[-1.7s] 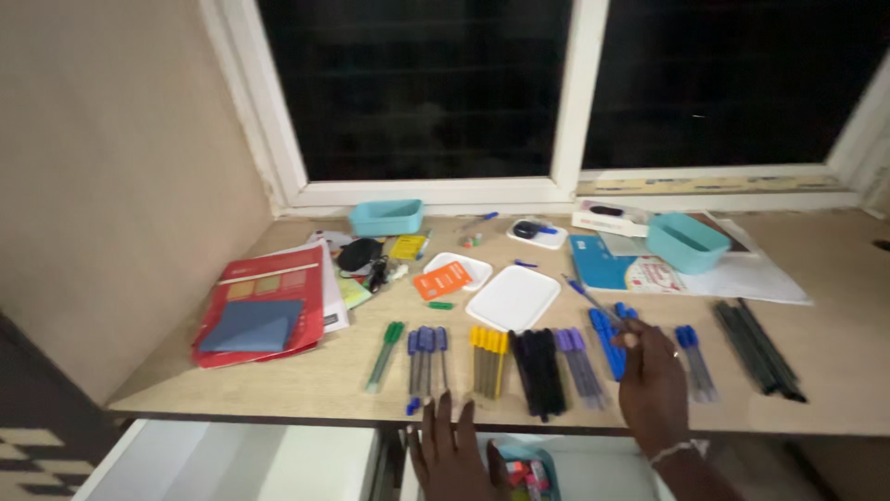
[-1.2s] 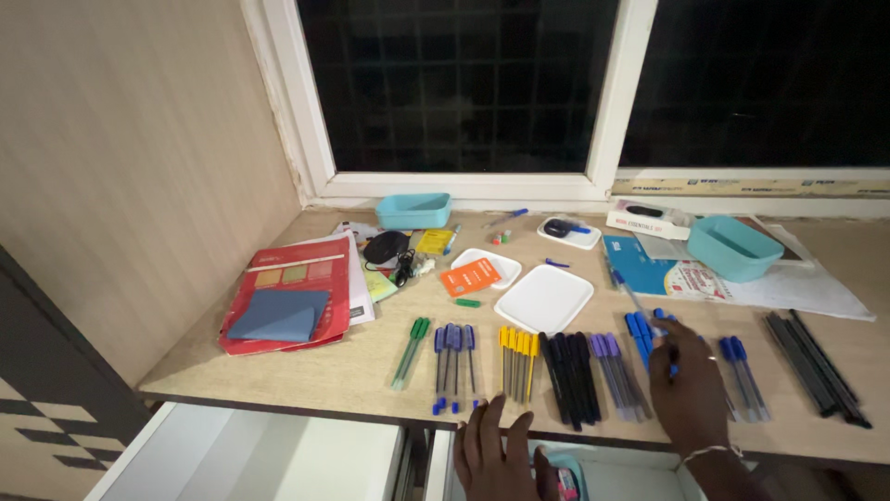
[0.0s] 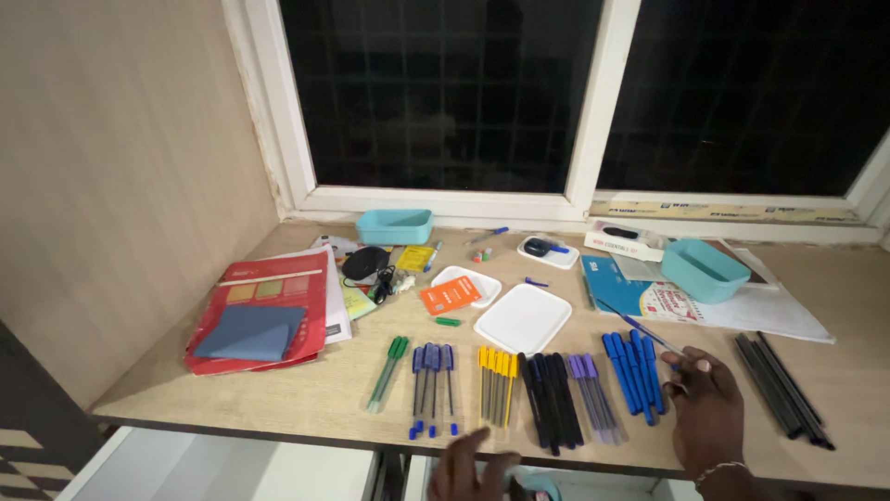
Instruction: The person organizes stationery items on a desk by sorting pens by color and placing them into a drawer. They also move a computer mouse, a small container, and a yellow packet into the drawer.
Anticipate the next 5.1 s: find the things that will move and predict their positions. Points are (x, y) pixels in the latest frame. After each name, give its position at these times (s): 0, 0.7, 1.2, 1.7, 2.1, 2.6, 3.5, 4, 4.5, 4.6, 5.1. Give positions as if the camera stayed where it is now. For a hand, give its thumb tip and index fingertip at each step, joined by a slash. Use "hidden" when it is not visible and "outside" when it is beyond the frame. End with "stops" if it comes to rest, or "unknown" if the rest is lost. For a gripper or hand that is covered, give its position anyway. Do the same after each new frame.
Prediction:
clear blue ballpoint pen: (655, 338) (639, 336) (641, 338) (638, 338) (635, 337) (633, 342) (630, 339) (640, 331) (628, 350) (623, 351) (596, 360)
orange card: (451, 295) (459, 282) (423, 305) (408, 315) stops
tiny blue pen tip: hidden hidden (468, 283) hidden hidden hidden hidden hidden hidden (541, 358) (539, 364)
left hand: (517, 475)/(507, 458) (492, 296)/(464, 298) (424, 310)/(397, 306) (470, 282)/(475, 270) (458, 291)/(462, 291) (458, 295)/(464, 293) (460, 285)/(466, 284) (505, 312)/(504, 298) (535, 364)/(534, 354) (537, 367)/(533, 355) (536, 368)/(514, 337)
right hand: (702, 362)/(687, 354) (689, 356)/(674, 349) (689, 349)/(671, 345) (686, 351)/(669, 347) (681, 350)/(665, 344) (680, 352)/(663, 348) (677, 348)/(661, 343) (696, 347)/(679, 347) (688, 341)/(660, 358) (680, 339)/(653, 359) (666, 345)/(642, 363)

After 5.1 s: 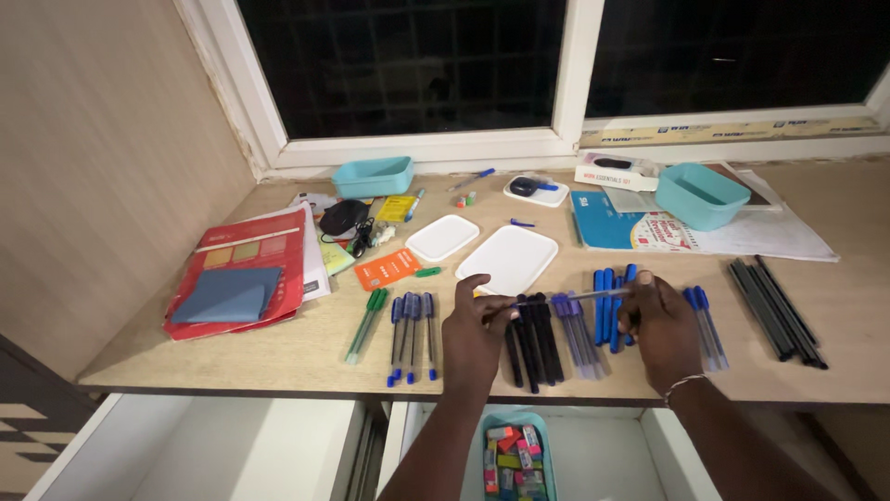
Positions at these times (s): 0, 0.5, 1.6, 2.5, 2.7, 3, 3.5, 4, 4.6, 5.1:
clear blue ballpoint pen: (573, 296) (573, 298) (551, 305) (550, 305) (548, 306) stops
right hand: (645, 275)/(621, 295) (623, 278)/(613, 304) (582, 304)/(578, 297) (585, 316)/(585, 299) (585, 315)/(574, 302) (583, 312)/(575, 302) (577, 311)/(574, 305) (580, 311)/(576, 301) (581, 314)/(575, 298) (578, 311)/(577, 306)

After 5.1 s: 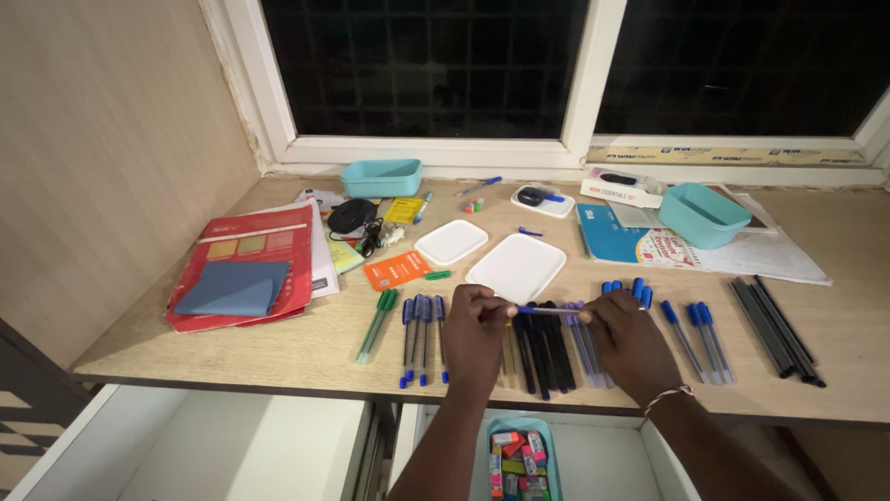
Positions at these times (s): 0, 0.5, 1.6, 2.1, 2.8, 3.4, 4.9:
clear blue ballpoint pen: (552, 310) (550, 310) (597, 253) (599, 253) (597, 255) (594, 256) (605, 249)
tiny blue pen tip: (516, 310) (514, 308) (575, 223) (583, 217) (577, 219) (574, 221) (586, 213)
clear blue pen cap: (530, 232) (530, 232) (530, 232) hidden hidden (516, 231) (517, 210)
left hand: (511, 307)/(492, 296) (508, 303)/(488, 294) (502, 285)/(496, 273) (535, 241)/(530, 220) (525, 240)/(533, 234) (501, 217)/(511, 214) (516, 204)/(511, 201)
right hand: (587, 318)/(586, 313) (582, 316)/(588, 315) (622, 296)/(625, 284) (620, 294)/(626, 279) (615, 297)/(618, 283) (614, 299)/(617, 286) (623, 289)/(626, 281)

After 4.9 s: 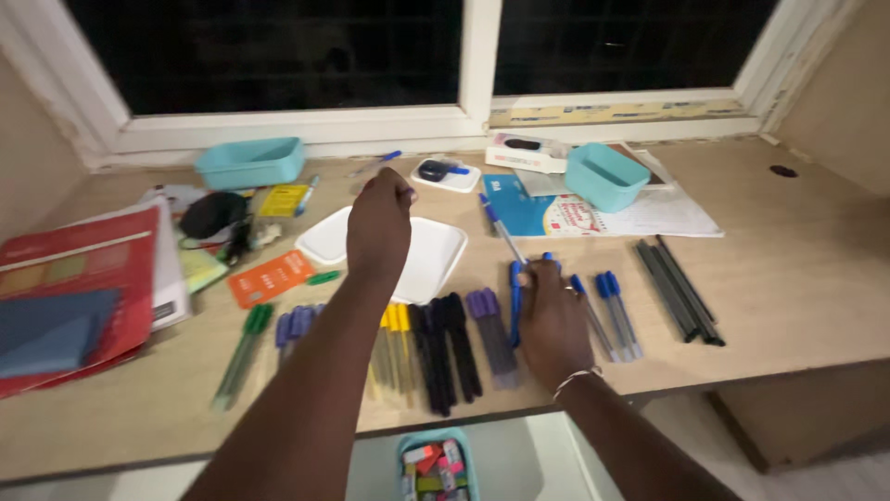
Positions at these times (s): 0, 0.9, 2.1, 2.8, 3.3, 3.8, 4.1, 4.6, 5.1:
clear blue ballpoint pen: (506, 237) (459, 459) (449, 468) (448, 467) (448, 460) (448, 457) (446, 461) (367, 463) (307, 350)
clear blue pen cap: (412, 198) (383, 434) (391, 434) (392, 434) (396, 429) (413, 429) (413, 429) (348, 424) (301, 322)
left hand: (407, 191)/(401, 189) (358, 433)/(362, 412) (375, 434)/(378, 412) (368, 436)/(370, 414) (365, 435)/(369, 411) (386, 438)/(386, 410) (385, 435)/(385, 409) (314, 431)/(313, 400) (313, 438)/(276, 393)
right hand: (527, 280)/(530, 270) outside/(503, 474) outside/(490, 474) outside/(493, 475) (500, 499)/(496, 468) (492, 500)/(488, 468) outside/(483, 478) outside/(390, 494) (318, 401)/(320, 371)

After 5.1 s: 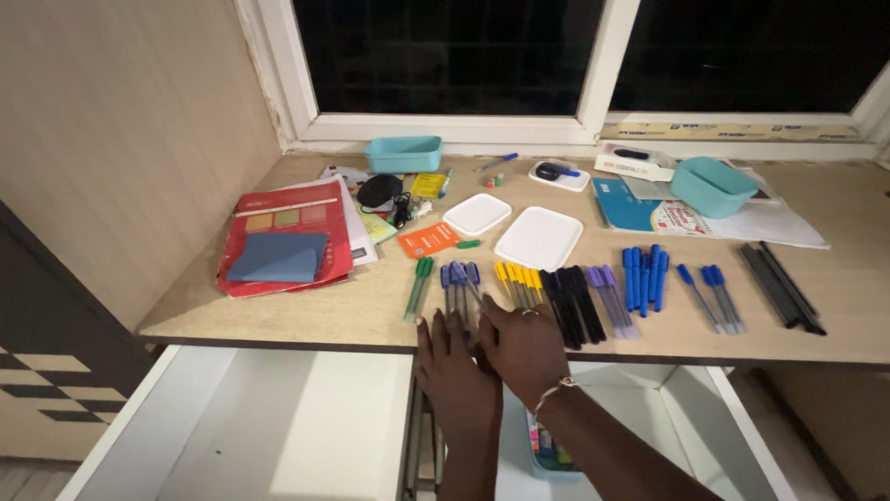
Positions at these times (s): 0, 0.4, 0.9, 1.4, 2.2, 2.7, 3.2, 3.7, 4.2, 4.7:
green pen: hidden hidden hidden hidden (596, 209) (560, 197) (470, 248) (529, 259) (644, 348) (653, 370)
green pen cap: (469, 244) (469, 244) (469, 244) (469, 244) (469, 244) (469, 244) (463, 244) (509, 268) (539, 306) (573, 348)
left hand: (478, 348)/(453, 313) (479, 346)/(461, 312) (479, 348)/(458, 312) (477, 350)/(458, 310) (478, 351)/(453, 305) (478, 349)/(455, 305) (478, 351)/(452, 308) (484, 336)/(452, 304) (609, 381)/(613, 346) (564, 366)/(563, 345)
right hand: (483, 322)/(483, 303) (475, 328)/(478, 322) (472, 335)/(463, 315) (553, 264)/(552, 245) (611, 227)/(615, 231) (560, 204)/(568, 192) (474, 247)/(467, 243) (516, 268)/(517, 261) (607, 358)/(597, 356) (642, 352)/(614, 364)

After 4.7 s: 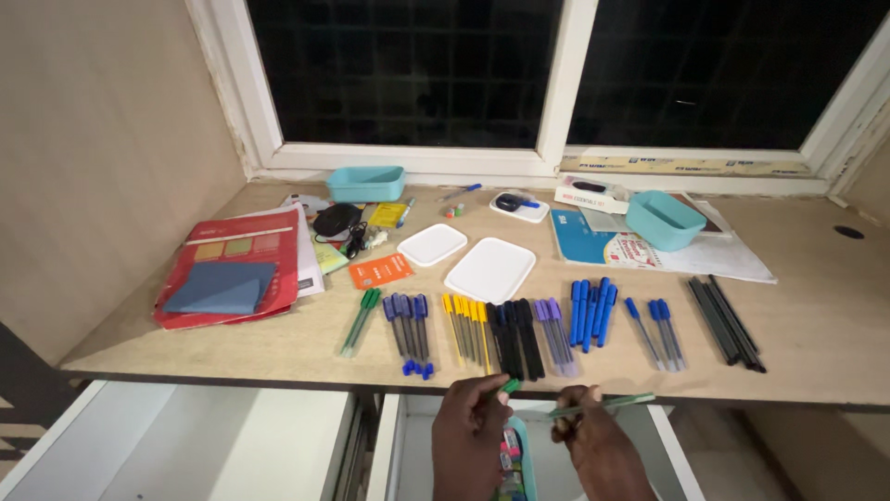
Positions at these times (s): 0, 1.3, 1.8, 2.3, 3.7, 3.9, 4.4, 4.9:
green pen: (602, 405) (579, 402) (547, 404) (534, 392) (344, 340) (334, 320) (349, 327) (349, 322)
green pen cap: (510, 385) (519, 400) (488, 380) (479, 374) (335, 296) (331, 283) (363, 299) (366, 294)
left hand: (503, 403)/(503, 381) (517, 405)/(517, 394) (487, 382)/(474, 376) (476, 380)/(467, 371) (332, 298)/(324, 283) (330, 286)/(323, 271) (358, 305)/(348, 302) (369, 310)/(353, 302)
right hand: (591, 386)/(564, 398) (571, 403)/(570, 399) (571, 409)/(543, 397) (568, 402)/(562, 400) (589, 396)/(585, 389) (588, 407)/(582, 401) (577, 414)/(570, 413) (571, 413)/(568, 413)

